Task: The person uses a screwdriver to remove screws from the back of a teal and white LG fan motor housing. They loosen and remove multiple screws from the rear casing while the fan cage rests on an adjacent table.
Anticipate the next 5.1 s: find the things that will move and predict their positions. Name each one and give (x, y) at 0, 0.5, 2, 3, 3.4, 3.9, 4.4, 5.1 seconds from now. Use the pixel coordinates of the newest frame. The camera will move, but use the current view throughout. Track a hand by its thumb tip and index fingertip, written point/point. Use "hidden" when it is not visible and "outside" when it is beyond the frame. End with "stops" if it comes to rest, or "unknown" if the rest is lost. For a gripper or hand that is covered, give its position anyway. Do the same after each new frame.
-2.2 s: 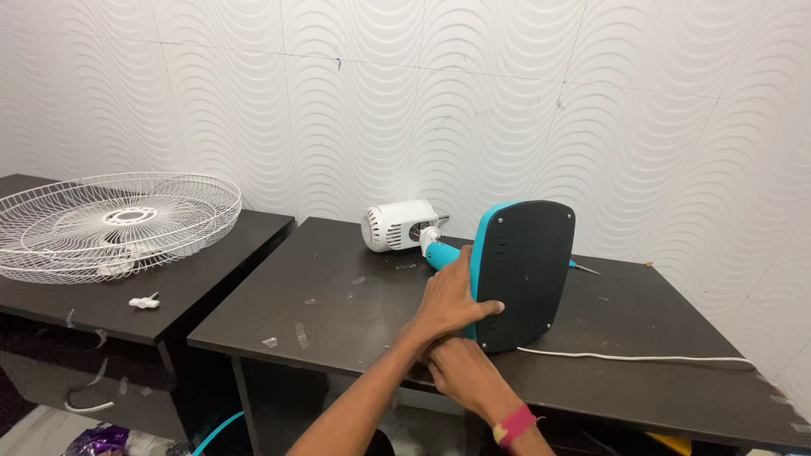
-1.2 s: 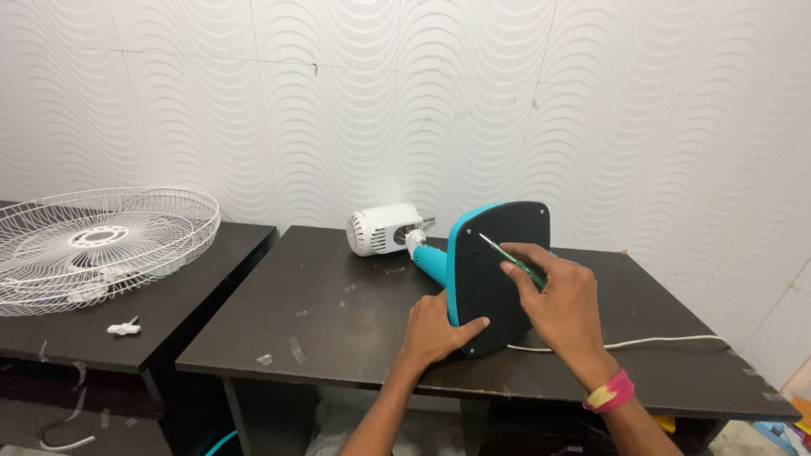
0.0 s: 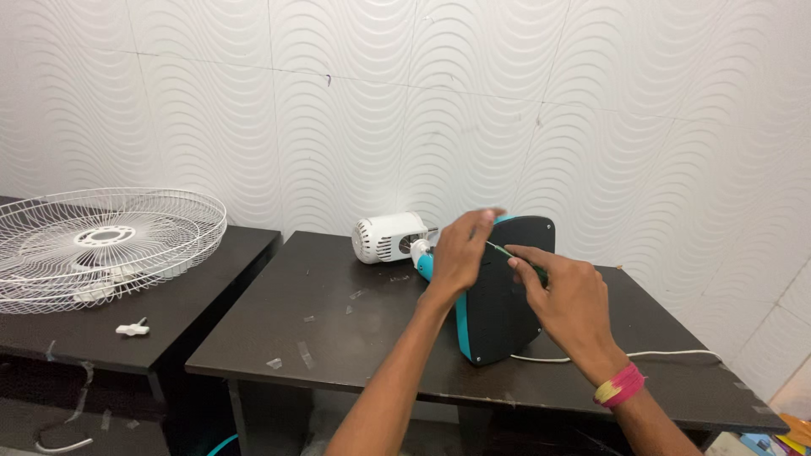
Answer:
green-handled screwdriver: (514, 257) (513, 253) (508, 247) (507, 250) (503, 246) (504, 250) (511, 254) (506, 249)
left hand: (488, 212)/(501, 212) (476, 218)/(500, 216) (483, 216)/(499, 212) (466, 220)/(500, 218) (467, 221)/(499, 219) (466, 222)/(498, 219) (468, 218)/(499, 215) (473, 220)/(499, 220)

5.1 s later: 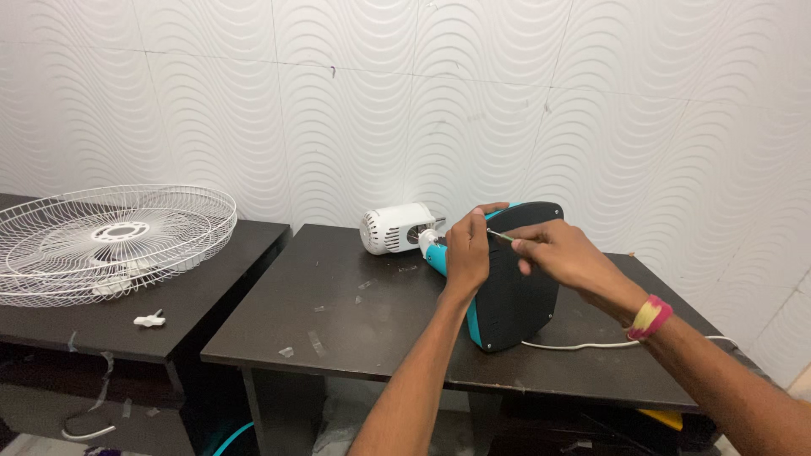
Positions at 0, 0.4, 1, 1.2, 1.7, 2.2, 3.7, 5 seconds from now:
right hand: (514, 245)/(504, 245) (526, 264)/(511, 225) (521, 231)/(530, 232) (523, 231)/(527, 231) (522, 233)/(519, 226) (521, 232)/(530, 234) (523, 232)/(534, 243) (520, 237)/(527, 237)

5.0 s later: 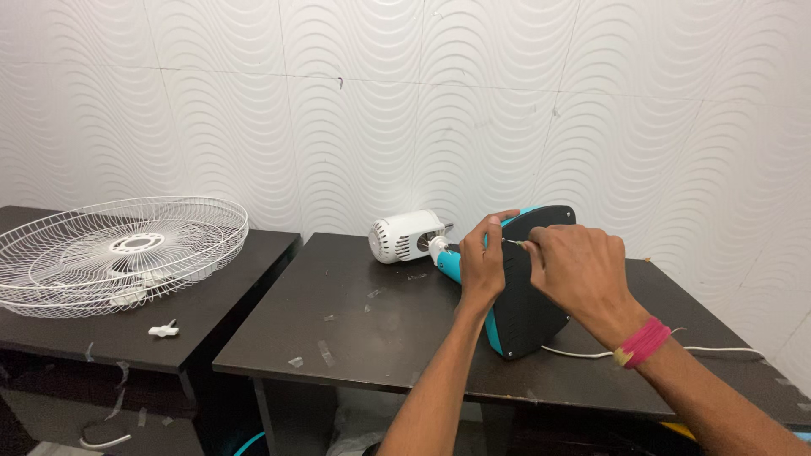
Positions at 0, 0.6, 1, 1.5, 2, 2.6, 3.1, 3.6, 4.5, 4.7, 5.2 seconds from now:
teal and white fan body with black base: (516, 279) (514, 281) (515, 279) (514, 281) (513, 283) (513, 280) (524, 278) (523, 281) (527, 281) (526, 281) (532, 286)
green-handled screwdriver: (525, 244) (528, 247) (522, 243) (531, 251) (524, 251) (538, 265) (670, 292) (659, 322) (671, 307) (660, 311) (634, 245)
small silver screw: (504, 239) (503, 241) (502, 241) (501, 240) (502, 244) (511, 243) (649, 290) (644, 326) stops
left hand: (494, 215)/(516, 215) (495, 217)/(516, 215) (494, 218)/(516, 214) (487, 217)/(515, 211) (488, 219)/(515, 214) (488, 218)/(515, 215) (491, 222)/(517, 216) (497, 220)/(520, 217) (525, 243)/(515, 220) (535, 239)/(518, 210) (560, 232)/(545, 222)
right hand: (529, 246)/(536, 246) (513, 254)/(535, 250) (527, 245)/(528, 243) (515, 246)/(524, 240) (508, 249)/(510, 237) (516, 253)/(512, 234) (654, 287)/(650, 288) (637, 322)/(643, 322) (657, 319)/(681, 306) (661, 319)/(661, 304) (638, 257)/(625, 230)

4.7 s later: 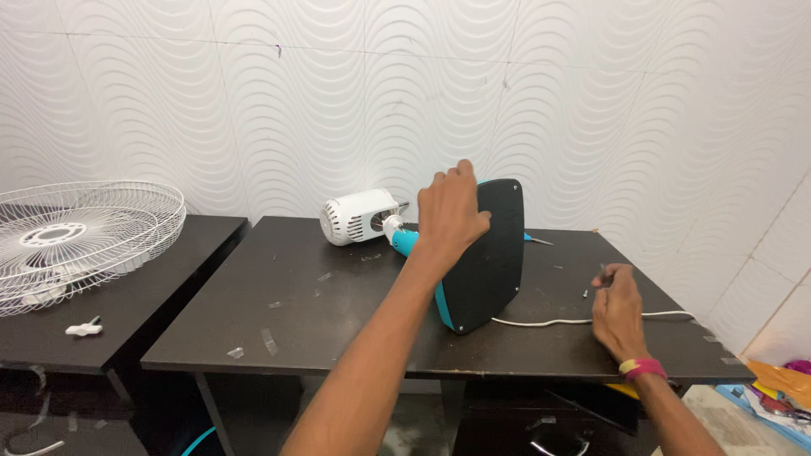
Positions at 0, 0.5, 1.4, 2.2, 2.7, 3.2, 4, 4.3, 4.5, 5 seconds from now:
green-handled screwdriver: (604, 277) (579, 215) (548, 214) (547, 209) (539, 209) (543, 205) (538, 200) (545, 199) (536, 202) (539, 204)
left hand: (484, 214)/(466, 184) (510, 205)/(496, 196) (515, 205)/(494, 197) (516, 207)/(490, 199) (513, 208)/(487, 205) (514, 211)/(493, 196) (515, 209)/(494, 196) (513, 212)/(489, 202) (514, 211)/(490, 201) (514, 210)/(494, 198)
right hand: (606, 285)/(606, 271) (582, 226)/(571, 201) (542, 215)/(536, 206) (543, 212)/(534, 202) (538, 209)/(542, 211) (542, 208)/(536, 198) (542, 201)/(543, 200) (535, 204)/(543, 196) (537, 198)/(548, 206) (535, 202)/(544, 207)

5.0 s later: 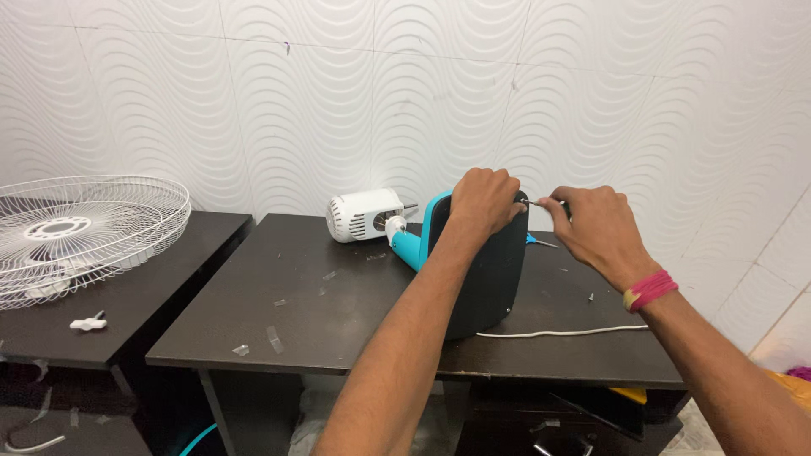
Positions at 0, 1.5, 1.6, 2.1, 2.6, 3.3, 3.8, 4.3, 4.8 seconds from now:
green-handled screwdriver: (549, 205) (549, 208) (550, 208) (551, 203) (542, 204) (540, 204) (552, 194) (545, 208) (615, 279)
small silver screw: (523, 200) (523, 197) (523, 197) (522, 197) (526, 198) (525, 198) (525, 192) (525, 200) (596, 285)
right hand: (545, 204)/(554, 209) (552, 209)/(551, 218) (552, 207)/(550, 218) (550, 207)/(548, 202) (544, 201)/(549, 212) (548, 207)/(553, 209) (525, 195)/(552, 220) (531, 206)/(531, 199) (597, 289)/(599, 285)

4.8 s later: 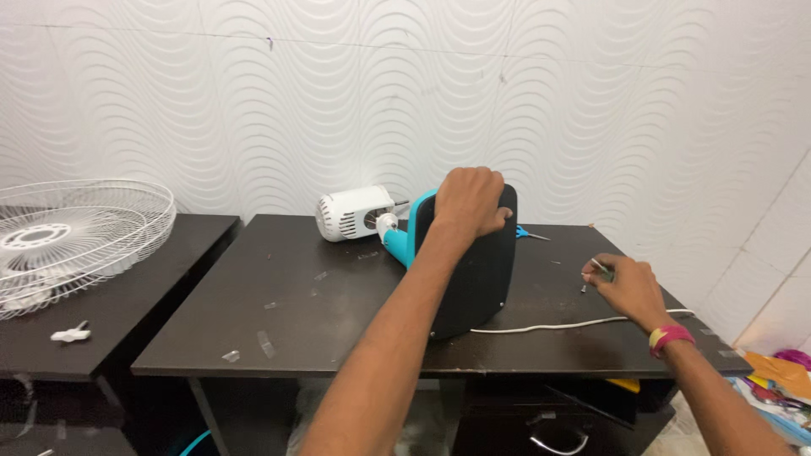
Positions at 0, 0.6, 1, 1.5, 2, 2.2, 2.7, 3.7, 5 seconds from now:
teal and white fan body with black base: (471, 260) (468, 261) (446, 254) (465, 247) (469, 245) (472, 243) stops
green-handled screwdriver: (603, 269) (615, 284) (623, 283) (507, 345) (502, 341) (501, 338) (504, 334) (498, 330) (491, 332)
small silver screw: (584, 276) (602, 293) (592, 293) stops
left hand: (508, 215)/(485, 197) (509, 224)/(510, 174) (441, 303)/(400, 261) (466, 292)/(446, 291) (475, 288)/(457, 281) (480, 286)/(453, 283) (481, 288)/(458, 283) stops
right hand: (587, 278)/(589, 275) (604, 296)/(606, 296) (613, 296)/(620, 283) (498, 346)/(495, 331) (498, 343)/(492, 331) (503, 338)/(497, 331) (510, 337)/(502, 334) (499, 338)/(515, 340) (492, 332)/(489, 323)

